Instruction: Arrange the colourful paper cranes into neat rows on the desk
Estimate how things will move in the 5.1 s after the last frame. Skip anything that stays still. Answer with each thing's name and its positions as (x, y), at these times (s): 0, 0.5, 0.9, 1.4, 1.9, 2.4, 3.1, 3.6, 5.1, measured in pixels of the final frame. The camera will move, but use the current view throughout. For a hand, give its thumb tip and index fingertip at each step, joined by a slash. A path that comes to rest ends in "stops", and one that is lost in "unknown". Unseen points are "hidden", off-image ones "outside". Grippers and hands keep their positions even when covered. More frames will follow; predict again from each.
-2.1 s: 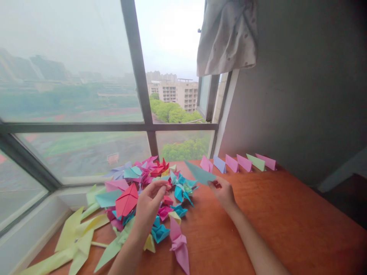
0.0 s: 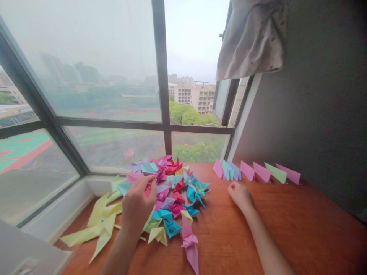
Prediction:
red paper plane: (149, 189) (149, 189) (152, 187) (202, 182) (210, 191) (199, 190) (199, 190) (199, 191) (244, 168)
left hand: (153, 183)/(155, 178) (134, 188)/(133, 187) (147, 191)/(148, 181) (193, 187)/(190, 181) (199, 192)/(198, 183) (192, 187)/(191, 176) (190, 191)/(193, 188) (190, 193)/(192, 193) (191, 190)/(193, 189)
right hand: (231, 188)/(230, 190) (231, 188)/(230, 190) (231, 188)/(229, 189) (212, 184)/(206, 183) (210, 189)/(205, 188) (208, 194)/(204, 195) (209, 192)/(204, 193) (209, 192)/(204, 194) (247, 176)/(248, 178)

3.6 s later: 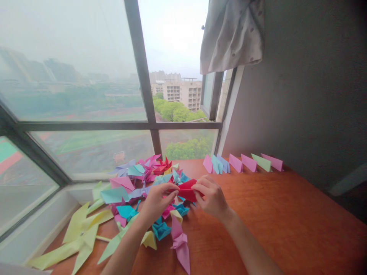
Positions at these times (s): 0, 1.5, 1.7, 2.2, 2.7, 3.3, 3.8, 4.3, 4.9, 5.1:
red paper plane: (187, 190) (232, 161) (231, 164) stops
light blue paper plane: (114, 196) (114, 196) (114, 196) (114, 196) (114, 196) (115, 195) (131, 183) (192, 191) (190, 188) (190, 188)
left hand: (178, 192)/(180, 193) (178, 190)/(181, 189) (179, 190)/(181, 190) (179, 192)/(183, 192) (156, 181)/(159, 174) (108, 193)/(113, 189) (116, 188)/(118, 184) (180, 190)/(184, 190) (174, 189)/(177, 182) (175, 192)/(177, 183)
right hand: (197, 190)/(192, 192) (236, 169)/(237, 171) (235, 171)/(236, 173) (226, 180)/(225, 182) (223, 181)/(222, 184) (223, 181)/(221, 184) (222, 182)/(220, 185) (203, 190)/(200, 184) (204, 188)/(202, 191) (206, 187)/(204, 190)

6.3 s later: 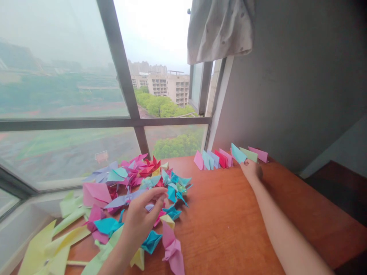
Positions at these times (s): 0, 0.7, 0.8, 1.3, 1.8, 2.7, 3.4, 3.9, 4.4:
pink paper plane: (96, 195) (96, 195) (96, 195) (96, 195) (97, 196) (180, 196) (186, 201) (187, 194) (223, 157)
left hand: (164, 197)/(167, 193) (163, 199)/(167, 194) (163, 198)/(167, 194) (118, 191)/(122, 187) (87, 195)/(95, 191) (168, 195)/(172, 196) (173, 202)/(178, 199) (170, 200)/(172, 197) (168, 199)/(171, 195)
right hand: (243, 163)/(242, 165) (246, 163)/(244, 164) (239, 165)/(236, 166) (216, 180)/(214, 183) (215, 180)/(214, 183) (200, 192)/(196, 188) (200, 195)/(201, 199) (202, 192)/(201, 193) (230, 169)/(229, 171)

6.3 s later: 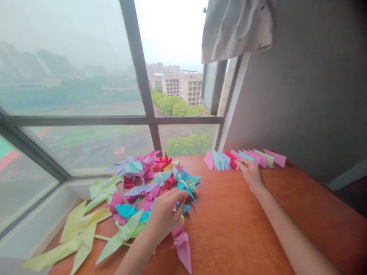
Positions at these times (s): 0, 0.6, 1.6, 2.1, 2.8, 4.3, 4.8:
light blue paper plane: (134, 167) (134, 167) (134, 167) (140, 163) (194, 198) (197, 193) (198, 194)
left hand: (183, 200)/(189, 198) (162, 186)/(167, 179) (124, 168)/(128, 166) (131, 166)/(134, 162) (189, 195)/(193, 193) (184, 193)/(186, 191) (183, 194)/(187, 193)

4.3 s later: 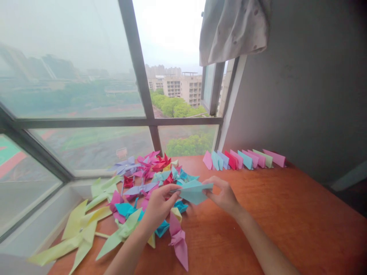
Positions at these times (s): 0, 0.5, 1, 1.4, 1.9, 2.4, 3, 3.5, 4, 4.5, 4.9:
light blue paper plane: (194, 192) (194, 192) (194, 199) (193, 190) (242, 150) (277, 148) (271, 156) stops
left hand: (181, 192)/(183, 190) (181, 193)/(184, 192) (187, 201)/(194, 199) (179, 192)/(184, 190) (180, 193)/(184, 186) (183, 198)/(189, 192) (184, 200)/(191, 194) (183, 200)/(190, 195) (190, 214)/(200, 215) (174, 252)/(183, 245) (173, 267)/(179, 247)
right hand: (204, 189)/(203, 187) (205, 188)/(203, 186) (196, 200)/(191, 199) (205, 189)/(203, 191) (249, 161)/(249, 164) (284, 158)/(284, 161) (277, 165)/(276, 164) (282, 169)/(281, 167) (223, 188)/(222, 186) (207, 205)/(202, 205) (207, 205)/(202, 204)

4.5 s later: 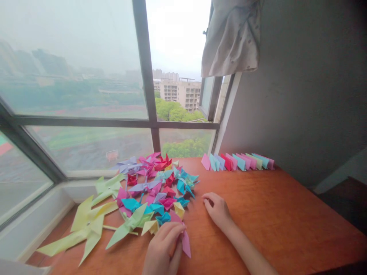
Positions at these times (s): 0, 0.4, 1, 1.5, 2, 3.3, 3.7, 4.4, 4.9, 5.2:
pink paper crane: (183, 235) (184, 231) (184, 243) (197, 237) (204, 242) (214, 175) (213, 173) (214, 174) stops
left hand: (181, 237)/(189, 231) (180, 250)/(185, 234) (175, 244)/(180, 245) (190, 245)/(191, 237) (196, 250)/(196, 260) (194, 239)/(194, 253) (195, 239)/(195, 251) (197, 241)/(197, 253) stops
right hand: (206, 201)/(201, 201) (206, 200)/(201, 200) (204, 203)/(200, 202) (199, 228)/(199, 227) (219, 226)/(218, 222) (219, 177)/(219, 180) (218, 176)/(218, 179) (218, 177)/(219, 180) (213, 183)/(213, 192) (192, 194)/(193, 197)

